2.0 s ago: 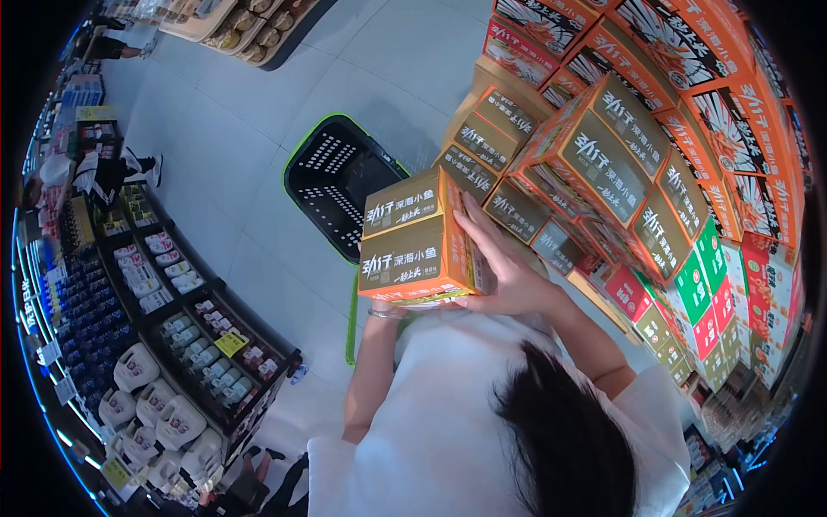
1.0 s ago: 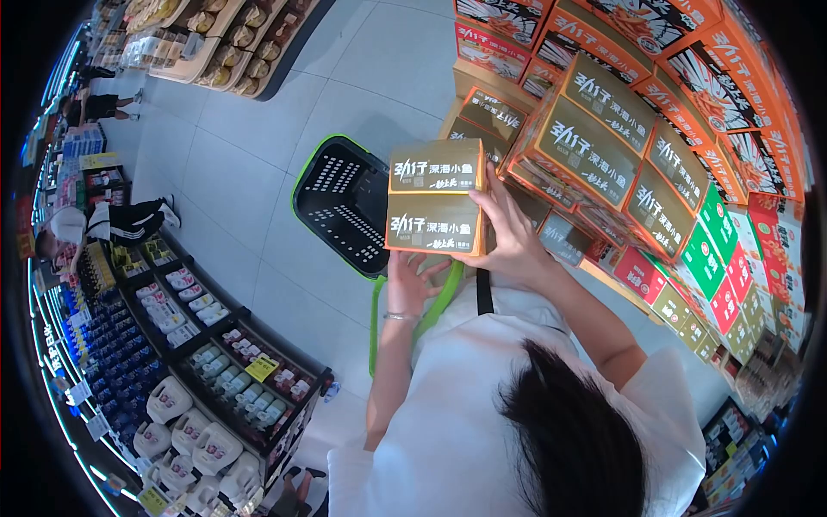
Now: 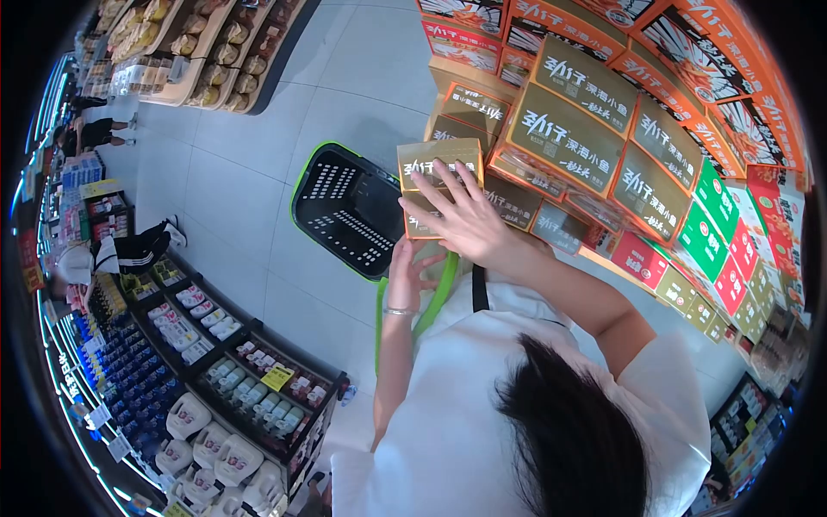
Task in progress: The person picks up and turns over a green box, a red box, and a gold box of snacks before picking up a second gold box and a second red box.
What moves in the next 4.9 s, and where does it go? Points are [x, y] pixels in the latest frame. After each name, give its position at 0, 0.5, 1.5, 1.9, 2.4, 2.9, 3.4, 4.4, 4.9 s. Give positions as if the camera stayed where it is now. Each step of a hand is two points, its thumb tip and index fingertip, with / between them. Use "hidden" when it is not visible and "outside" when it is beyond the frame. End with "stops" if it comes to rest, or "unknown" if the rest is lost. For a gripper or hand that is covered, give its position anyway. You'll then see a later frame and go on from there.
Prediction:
pair of olive-and-orange fish snack boxes: [441, 189] [442, 154] [467, 105] stops
left hand: [405, 240]/[414, 230] [424, 263]/[427, 250] [461, 282]/[455, 253] [462, 280]/[454, 253] [464, 284]/[454, 256] [465, 272]/[456, 253] [459, 280]/[450, 255] [458, 276]/[458, 262] [450, 282]/[441, 263]
right hand: [436, 237]/[405, 203] [429, 195]/[396, 171] [432, 141]/[417, 121] [432, 141]/[418, 117] [431, 140]/[413, 113] [416, 214]/[397, 195] [427, 191]/[421, 180] [438, 252]/[435, 254] [430, 249]/[444, 263]

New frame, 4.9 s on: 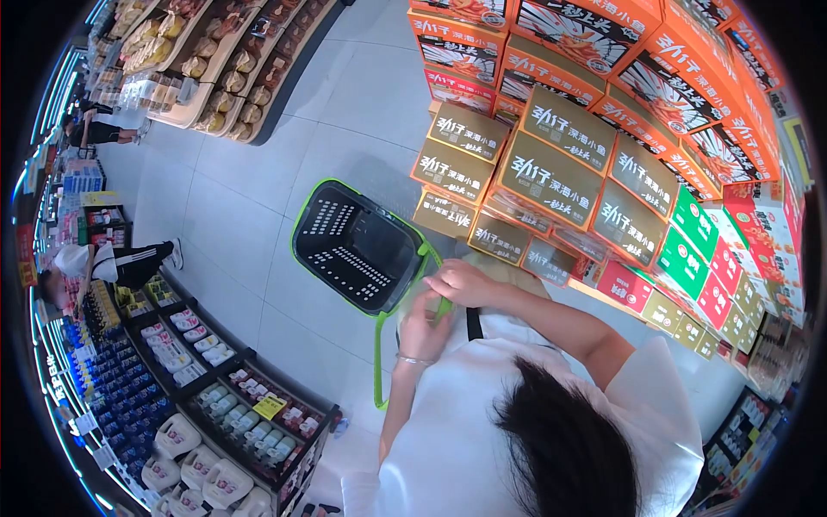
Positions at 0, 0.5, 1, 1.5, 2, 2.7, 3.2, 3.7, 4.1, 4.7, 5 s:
black shopping basket with green handle: [358, 247] [361, 243] [337, 263] [330, 294] [368, 337] [461, 350] [490, 364] [500, 367] [502, 365] [505, 360] [499, 357]
left hand: [446, 312]/[438, 295] [442, 309]/[430, 295] [433, 352]/[419, 331] [416, 399]/[405, 392] [441, 419]/[434, 409] [500, 408]/[495, 404] [536, 393]/[529, 385] [569, 390]/[559, 387] [571, 383]/[558, 381] [564, 364]/[551, 364] [565, 360]/[555, 363]
right hand: [428, 282]/[441, 295] [428, 282]/[434, 286] [423, 299]/[432, 303] [427, 341]/[437, 341] [453, 363]/[465, 361] [609, 369]/[606, 364] [634, 335]/[640, 322] [626, 317]/[637, 295] stops

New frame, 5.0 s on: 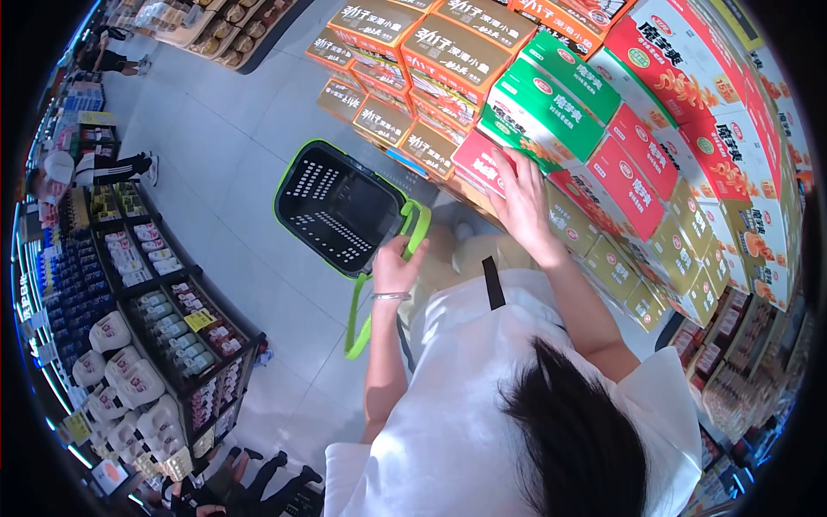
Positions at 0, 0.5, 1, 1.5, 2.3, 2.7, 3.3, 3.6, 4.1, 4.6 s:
red konjac snack box: [487, 164] [480, 186] [481, 192] [470, 209] [461, 264] [461, 262] [493, 254] [500, 253] [483, 250] [476, 211]
left hand: [421, 241]/[413, 247] [399, 237]/[404, 224] [362, 248]/[406, 239] [356, 249]/[405, 243] [416, 262]/[422, 251] [404, 256]/[419, 248] [409, 259]/[433, 255] [415, 261]/[436, 260] [421, 262]/[446, 262] [425, 261]/[453, 261]
right hand: [495, 192]/[499, 152] [492, 209]/[498, 169] [497, 216]/[504, 175] [508, 214]/[510, 176] [478, 239]/[465, 218] [481, 239]/[468, 219] [508, 213]/[480, 219] [517, 219]/[484, 223] [521, 230]/[482, 227] [486, 234]/[504, 187]

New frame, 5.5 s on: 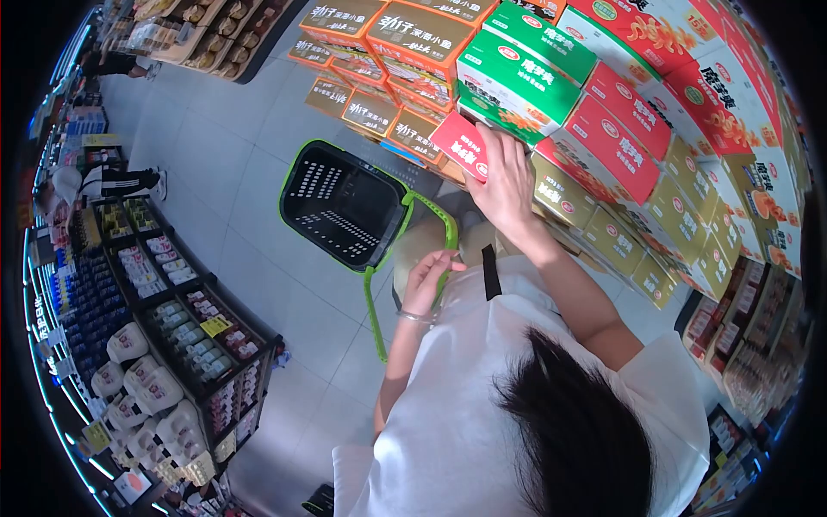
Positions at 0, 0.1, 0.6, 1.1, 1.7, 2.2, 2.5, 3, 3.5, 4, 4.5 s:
black shopping basket with green handle: [345, 206] [345, 206] [345, 205] [344, 202] [348, 201] [345, 201] [343, 202] [345, 198] [343, 194] [335, 195] [304, 198]
red konjac snack box: [468, 147] [468, 144] [472, 140] [476, 136] [486, 143] stops
left hand: [446, 255]/[458, 252] [446, 256]/[459, 253] [445, 253]/[458, 252] [442, 252]/[455, 251] [441, 249]/[455, 247] [438, 251]/[452, 248] [436, 252]/[450, 249] [435, 250]/[449, 247] [432, 244]/[445, 241] [430, 252]/[444, 251] [433, 262]/[444, 261]
right hand: [472, 168]/[483, 124] [476, 167]/[484, 122] [481, 162]/[488, 120] [484, 160]/[485, 129] [442, 178]/[431, 158] [449, 172]/[440, 148] [450, 172]/[441, 147] [450, 198]/[438, 186] [514, 206]/[505, 189] [452, 221]/[441, 209] [419, 258]/[439, 261]

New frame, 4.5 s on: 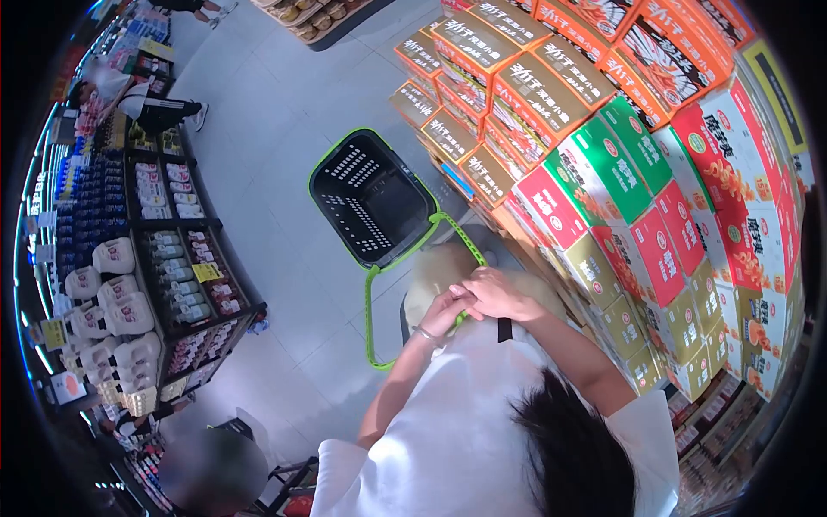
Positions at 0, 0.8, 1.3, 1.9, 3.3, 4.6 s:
black shopping basket with green handle: [373, 198] [348, 198] [354, 204] [373, 250] [509, 361] [502, 334]
left hand: [470, 299]/[479, 300] [422, 340]/[414, 331] [448, 352]/[445, 339] [479, 385]/[479, 374] [547, 428]/[548, 415] [535, 415]/[538, 399]
right hand: [457, 290]/[472, 297] [427, 295]/[453, 297] [477, 337]/[481, 328] [503, 369]/[507, 360] [574, 424]/[567, 414] [631, 385]/[653, 366]

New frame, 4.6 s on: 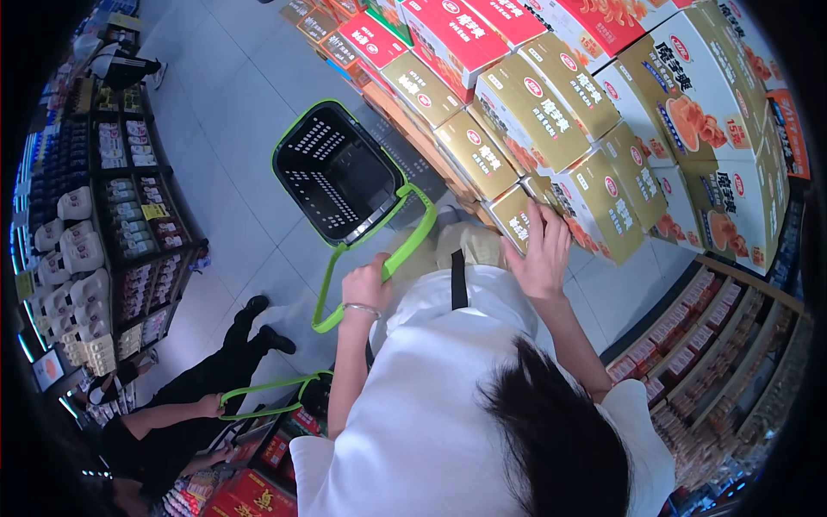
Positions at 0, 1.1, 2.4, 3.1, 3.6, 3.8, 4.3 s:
gold konjac snack box: [519, 218] [498, 240] [407, 254] [401, 255] [398, 251] stops
left hand: [384, 278]/[387, 258] [350, 237]/[372, 221] [368, 259]/[371, 253] [362, 261]/[367, 248] [358, 257]/[364, 242] [358, 256]/[365, 240] [353, 253]/[361, 235]
right hand: [510, 240]/[533, 203] [518, 257]/[534, 206] [464, 222]/[450, 212] [470, 226]/[469, 204] [458, 225]/[480, 181] [460, 223]/[476, 179] [452, 220]/[437, 213]

